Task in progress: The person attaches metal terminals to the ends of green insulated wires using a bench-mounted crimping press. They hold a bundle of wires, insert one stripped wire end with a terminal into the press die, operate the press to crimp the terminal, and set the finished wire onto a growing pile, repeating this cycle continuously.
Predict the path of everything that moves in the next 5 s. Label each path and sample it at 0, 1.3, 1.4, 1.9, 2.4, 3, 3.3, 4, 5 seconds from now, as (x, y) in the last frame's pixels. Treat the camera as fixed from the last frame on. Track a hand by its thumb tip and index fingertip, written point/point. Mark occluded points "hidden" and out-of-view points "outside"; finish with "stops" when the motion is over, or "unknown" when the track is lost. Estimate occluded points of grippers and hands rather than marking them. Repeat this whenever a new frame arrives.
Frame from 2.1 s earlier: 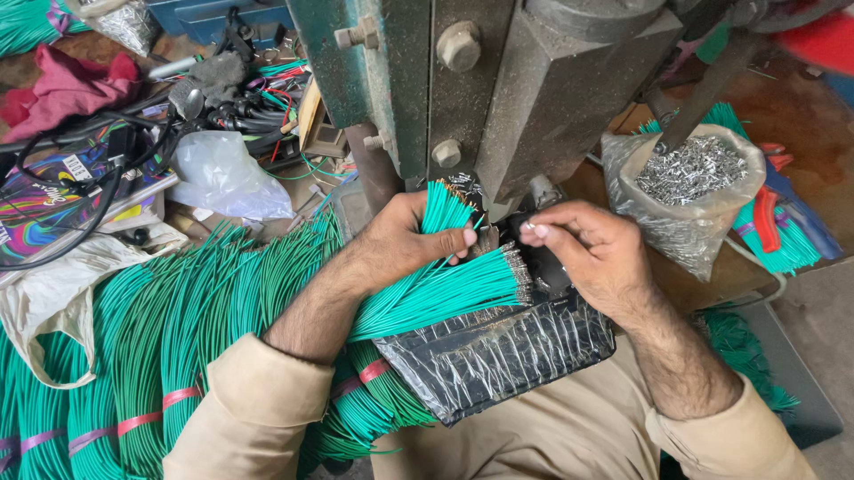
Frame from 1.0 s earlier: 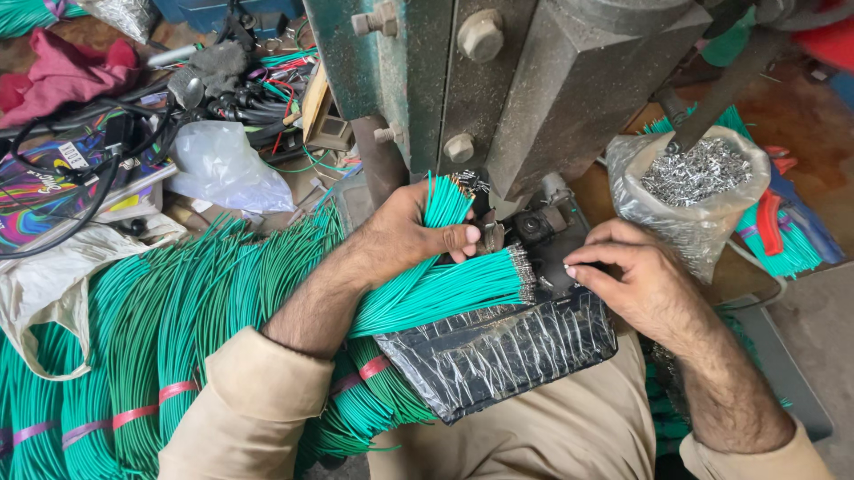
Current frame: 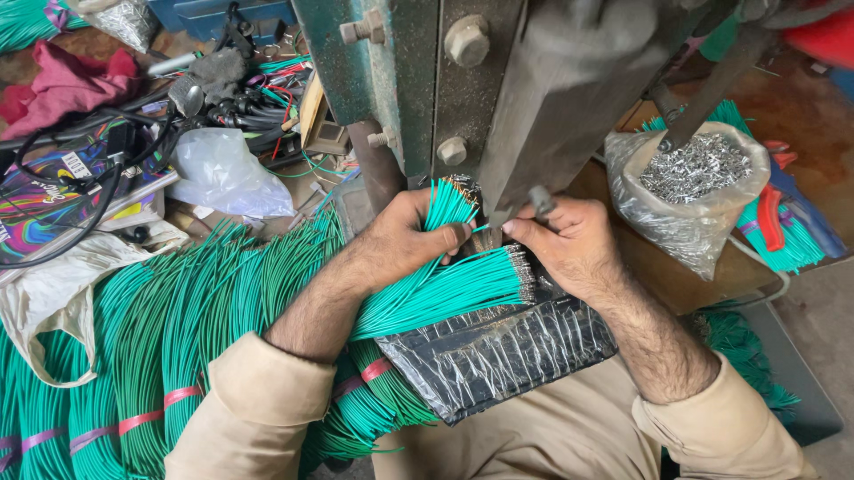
bundle of green wires with stripped ends: (443, 221) (444, 222) (444, 221) (446, 222) (443, 221) (451, 227) (446, 222) (446, 222) (455, 242)
left hand: (466, 233)/(459, 243) (468, 235)/(461, 244) (468, 236)/(461, 242) (475, 238)/(475, 238) (471, 234)/(463, 241) (481, 255)/(476, 237) (476, 239)/(475, 236) (473, 234)/(462, 245) (476, 268)/(479, 249)
right hand: (511, 228)/(511, 225) (511, 227)/(516, 228) (510, 227)/(512, 225) (583, 284)/(575, 274) (516, 224)/(512, 220) (543, 259)/(532, 246) (562, 270)/(558, 261) (510, 228)/(512, 227) (691, 169)/(683, 156)

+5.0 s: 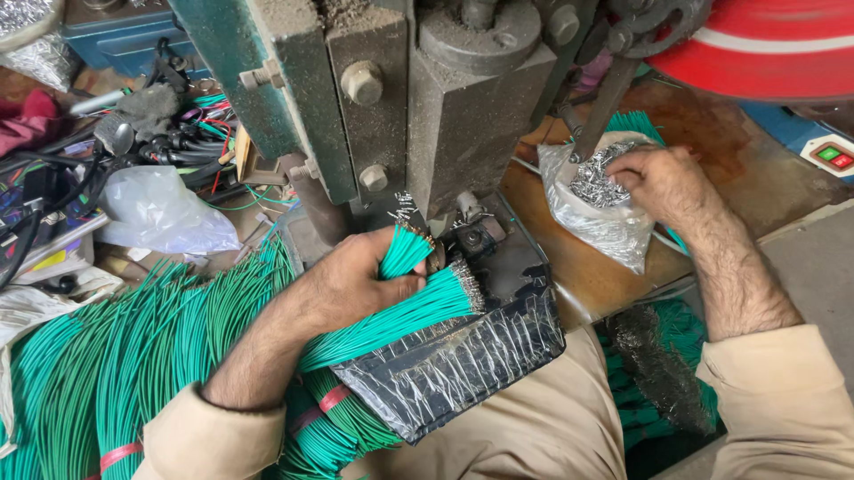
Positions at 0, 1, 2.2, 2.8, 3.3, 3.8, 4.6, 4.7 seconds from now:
bundle of green wires with stripped ends: (399, 261) (396, 246) stops
handful of small metal terminals: (617, 177) (496, 294) stops
left hand: (421, 285)/(423, 265) (422, 264)/(417, 252) (414, 258)/(416, 261) stops
right hand: (609, 175)/(601, 164) (534, 259)/(517, 254) (458, 234)/(453, 233) (456, 247)/(449, 240) (508, 275)/(506, 266) (457, 240)/(450, 235) (503, 283)/(497, 269) (500, 281)/(498, 271)

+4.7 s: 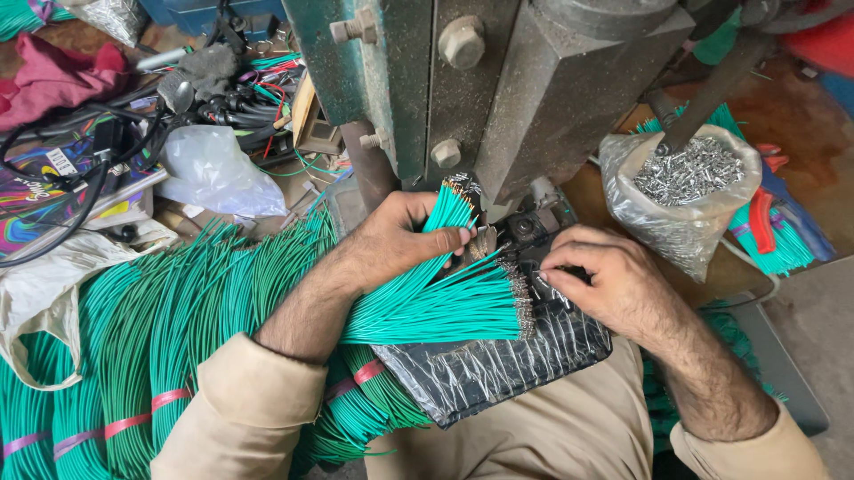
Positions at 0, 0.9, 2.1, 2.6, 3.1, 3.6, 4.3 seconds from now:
right hand: (551, 275)/(550, 264) (508, 230)/(501, 225) (513, 224)/(507, 219) (511, 237)/(505, 228) (553, 247)/(542, 237) (507, 226)/(504, 222) (539, 254)/(532, 243)

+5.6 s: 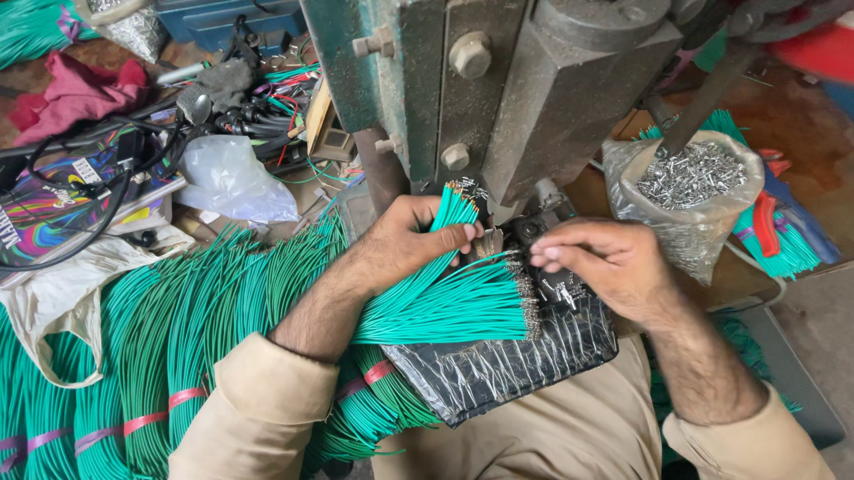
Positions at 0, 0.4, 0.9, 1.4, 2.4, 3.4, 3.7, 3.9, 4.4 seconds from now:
right hand: (549, 257)/(540, 248) (561, 252)/(560, 247) (565, 263)/(563, 255) (520, 233)/(513, 227) (564, 268)/(559, 255) (512, 233)/(507, 230) (551, 267)/(540, 256) (564, 291)/(563, 274) (550, 229)/(541, 224)

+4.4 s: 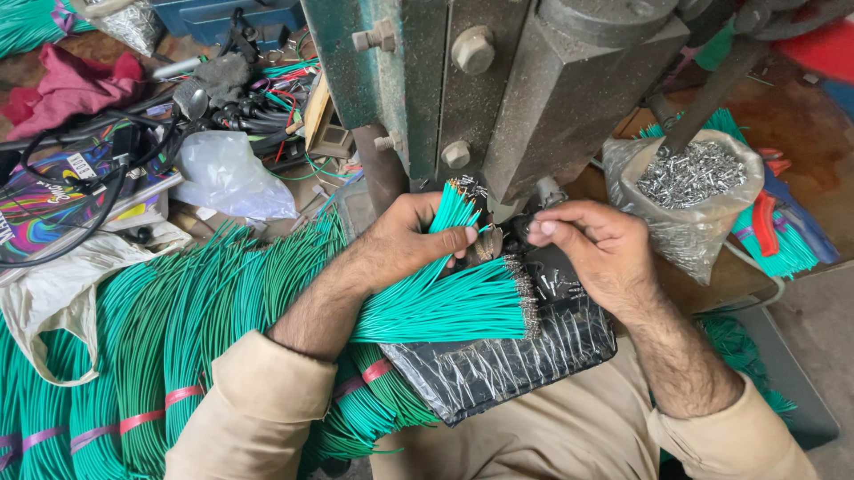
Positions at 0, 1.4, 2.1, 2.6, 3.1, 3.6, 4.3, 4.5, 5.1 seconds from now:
right hand: (550, 228)/(541, 223) (555, 253)/(550, 242) (513, 229)/(509, 228) (559, 288)/(552, 266) (552, 237)/(543, 228) (513, 231)/(509, 227) (550, 273)/(545, 263) (548, 238)/(541, 233) (511, 231)/(509, 229)

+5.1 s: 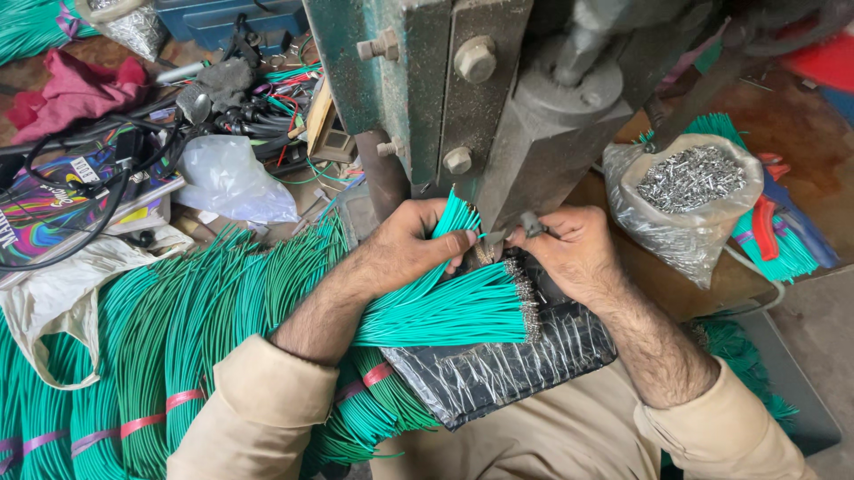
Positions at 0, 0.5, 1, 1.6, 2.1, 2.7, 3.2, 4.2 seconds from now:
left hand: (473, 241)/(464, 253) (477, 240)/(467, 249) (475, 246)/(477, 240) (472, 242)/(472, 246) stops
right hand: (511, 235)/(509, 233) (576, 279)/(570, 266) (560, 242)/(554, 234) (510, 236)/(505, 232) (519, 247)/(511, 236) (554, 238)/(544, 231) (513, 233)/(511, 233) (511, 233)/(507, 233)

